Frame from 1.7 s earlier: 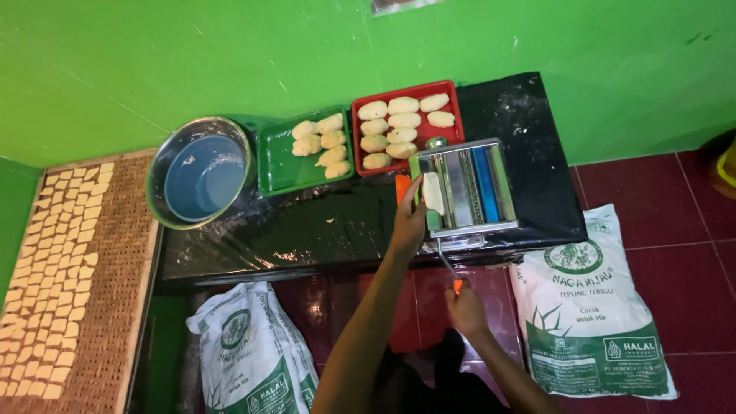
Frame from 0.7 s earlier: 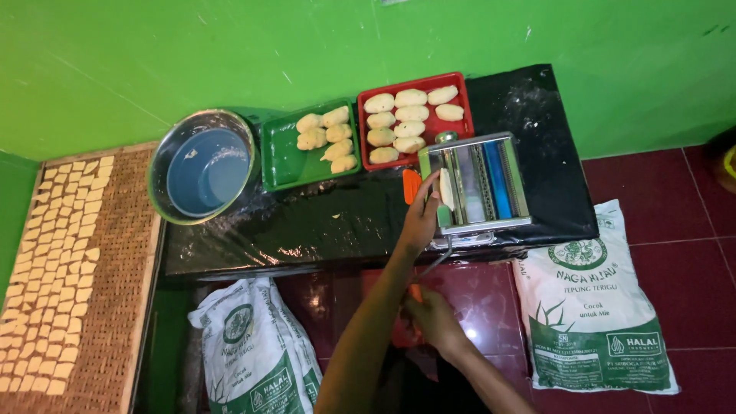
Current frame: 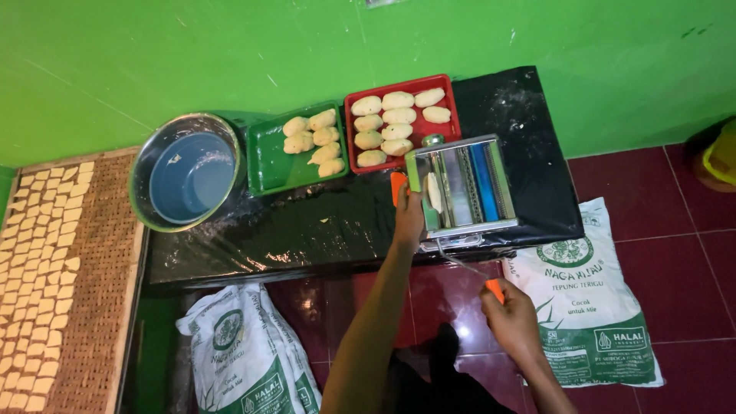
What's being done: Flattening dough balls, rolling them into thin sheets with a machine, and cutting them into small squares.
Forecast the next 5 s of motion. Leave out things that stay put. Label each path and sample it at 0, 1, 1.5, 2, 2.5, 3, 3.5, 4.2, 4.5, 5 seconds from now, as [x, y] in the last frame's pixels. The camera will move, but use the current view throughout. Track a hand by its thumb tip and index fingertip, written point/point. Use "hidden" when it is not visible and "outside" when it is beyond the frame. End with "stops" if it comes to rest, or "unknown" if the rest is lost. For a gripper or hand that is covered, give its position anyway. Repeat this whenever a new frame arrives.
pasta machine crank with orange handle: [497, 293] [430, 293] [400, 312] [413, 317] [472, 316] [507, 293] [479, 289] [405, 313] [412, 317] [519, 310]
left hand: [415, 196]/[414, 180] [427, 186]/[427, 189] [422, 188]/[428, 194] [424, 186]/[435, 205] [429, 191]/[438, 209] [422, 187]/[436, 203] [424, 188]/[427, 191] [422, 188]/[428, 192] [408, 176]/[432, 180] [421, 185]/[448, 190]
right hand: [486, 297]/[480, 300] [421, 296]/[421, 306] [389, 310]/[391, 310] [409, 307]/[396, 312] [462, 307]/[458, 309] [498, 295]/[496, 295] [472, 291]/[473, 296] [396, 310]/[398, 310] [406, 321]/[400, 322] [510, 303]/[502, 317]

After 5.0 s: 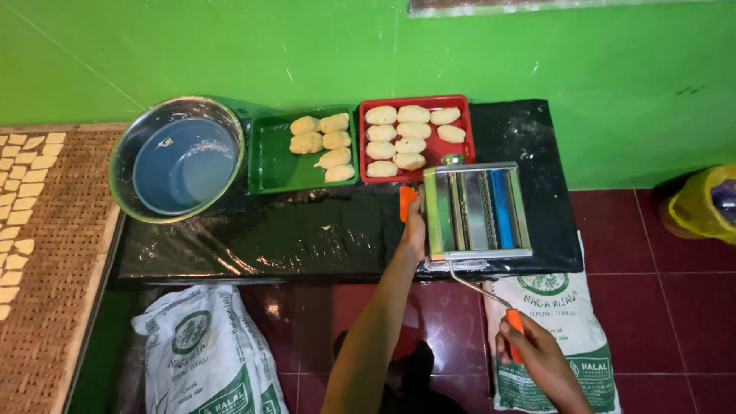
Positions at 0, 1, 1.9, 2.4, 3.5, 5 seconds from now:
pasta machine crank with orange handle: [515, 332] [523, 330] [535, 328] [504, 315] [513, 327] [513, 327]
flattened dough sheet: hidden hidden [394, 215] [361, 243] [337, 237] [331, 245]
left hand: [416, 198]/[441, 204] [434, 195]/[433, 195] [390, 219]/[385, 204] [344, 238]/[341, 226] [314, 228]/[325, 232] [299, 222]/[312, 219]
right hand: [505, 325]/[496, 338] [509, 322]/[500, 329] [517, 323]/[508, 324] [470, 311]/[475, 293] [312, 246]/[310, 236] [350, 228]/[335, 227]

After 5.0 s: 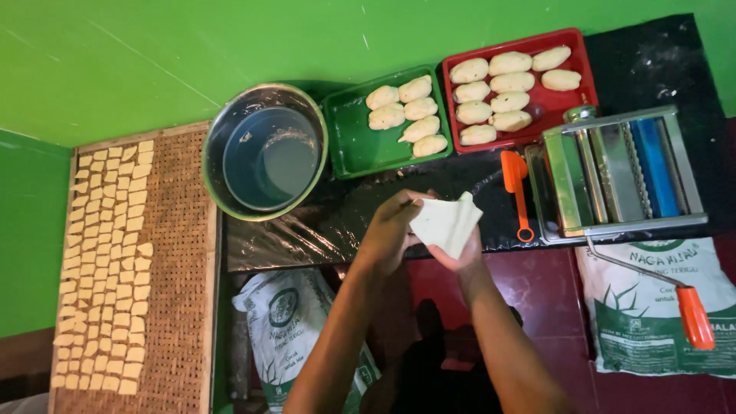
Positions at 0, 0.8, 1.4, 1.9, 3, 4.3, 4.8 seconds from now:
flattened dough sheet: [446, 224] [424, 222] [398, 220] stops
left hand: [424, 201]/[435, 197] [383, 204]/[395, 197] [346, 223]/[351, 216] [354, 235]/[347, 220] [431, 248]/[426, 214] [444, 216]/[443, 212] [432, 223]/[425, 211]
right hand: [458, 203]/[438, 202] [458, 213]/[447, 209] [447, 202]/[449, 196] [427, 216]/[443, 202] [446, 207]/[453, 202] [458, 193]/[458, 191] [448, 207]/[462, 202]

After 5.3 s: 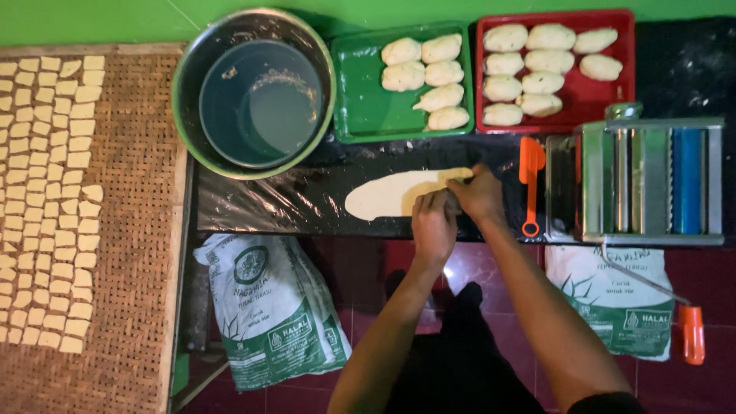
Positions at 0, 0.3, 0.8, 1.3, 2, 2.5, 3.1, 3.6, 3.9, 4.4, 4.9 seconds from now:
flattened dough sheet: [406, 193] [410, 192] [413, 193] [413, 197] stops
orange plastic spatula: [531, 181] [531, 181] [531, 181] [531, 181] [531, 181] [531, 181] [531, 181] [531, 181] [539, 169] [509, 173] [356, 203]
left hand: [453, 205]/[453, 207] [463, 216]/[454, 202] [455, 204]/[456, 203] [463, 215]/[458, 202] [470, 215]/[467, 211] [492, 218]/[489, 217] [507, 234]/[500, 210] [512, 241]/[504, 209] [454, 230]/[449, 208] [363, 219]/[357, 201] [365, 213]/[366, 182]
right hand: [451, 184]/[468, 178] [459, 183]/[462, 183] [469, 183]/[469, 180] [476, 182]/[475, 179] [469, 188]/[469, 186] [475, 192]/[479, 189] [483, 173]/[483, 165] [497, 172]/[494, 163] [520, 194]/[542, 174] [514, 189]/[517, 177] [382, 213]/[387, 192]

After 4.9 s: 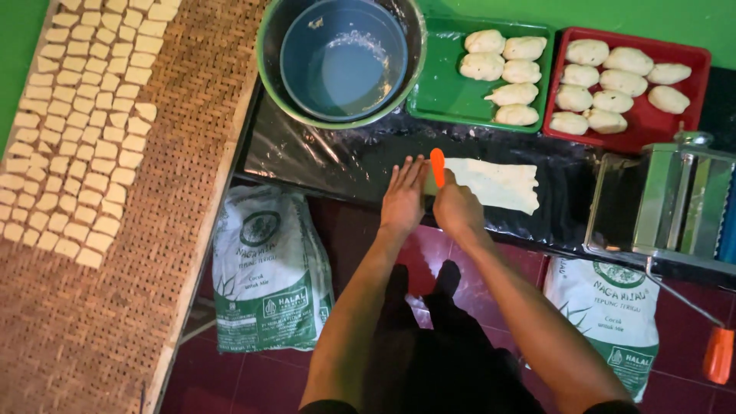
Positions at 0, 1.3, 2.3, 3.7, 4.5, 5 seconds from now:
orange plastic spatula: [438, 173] [436, 165] [457, 232] [467, 175] [479, 175] [484, 173]
rounded dough end piece: hidden hidden [423, 180] [375, 179] stops
left hand: [418, 192]/[428, 162] [420, 195]/[432, 165] [416, 186]/[415, 156] [435, 197]/[431, 167] [429, 200]/[435, 168] [429, 199]/[433, 168]
right hand: [444, 193]/[449, 175] [436, 195]/[442, 189] [449, 249]/[442, 257] [481, 180]/[474, 176] [474, 184]/[458, 177] [474, 181]/[465, 176]

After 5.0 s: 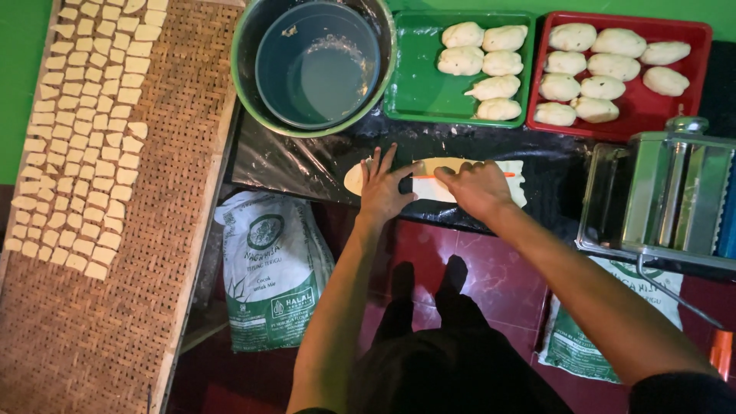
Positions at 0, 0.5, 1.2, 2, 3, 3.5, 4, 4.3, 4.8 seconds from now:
orange plastic spatula: [451, 176] [487, 176] [528, 183] [566, 170] [542, 158] [513, 149] [498, 144] [531, 142] [576, 186]
narrow dough strip: hidden hidden [475, 193] [475, 193] [466, 190] [450, 186] [434, 189] [445, 187] [495, 204]
left hand: [414, 199]/[417, 167] [412, 199]/[416, 164] [412, 198]/[417, 163] [420, 193]/[411, 160] [416, 187]/[415, 179] [421, 183]/[420, 181] [404, 184]/[407, 177] [401, 185]/[403, 180] [439, 197]/[441, 190]
right hand: [457, 179]/[449, 174] [488, 186]/[478, 176] [540, 194]/[527, 181] [583, 195]/[583, 186] [514, 182]/[520, 179] [476, 186]/[482, 175] [467, 180]/[472, 172] [488, 179]/[493, 171] [546, 206]/[552, 205]

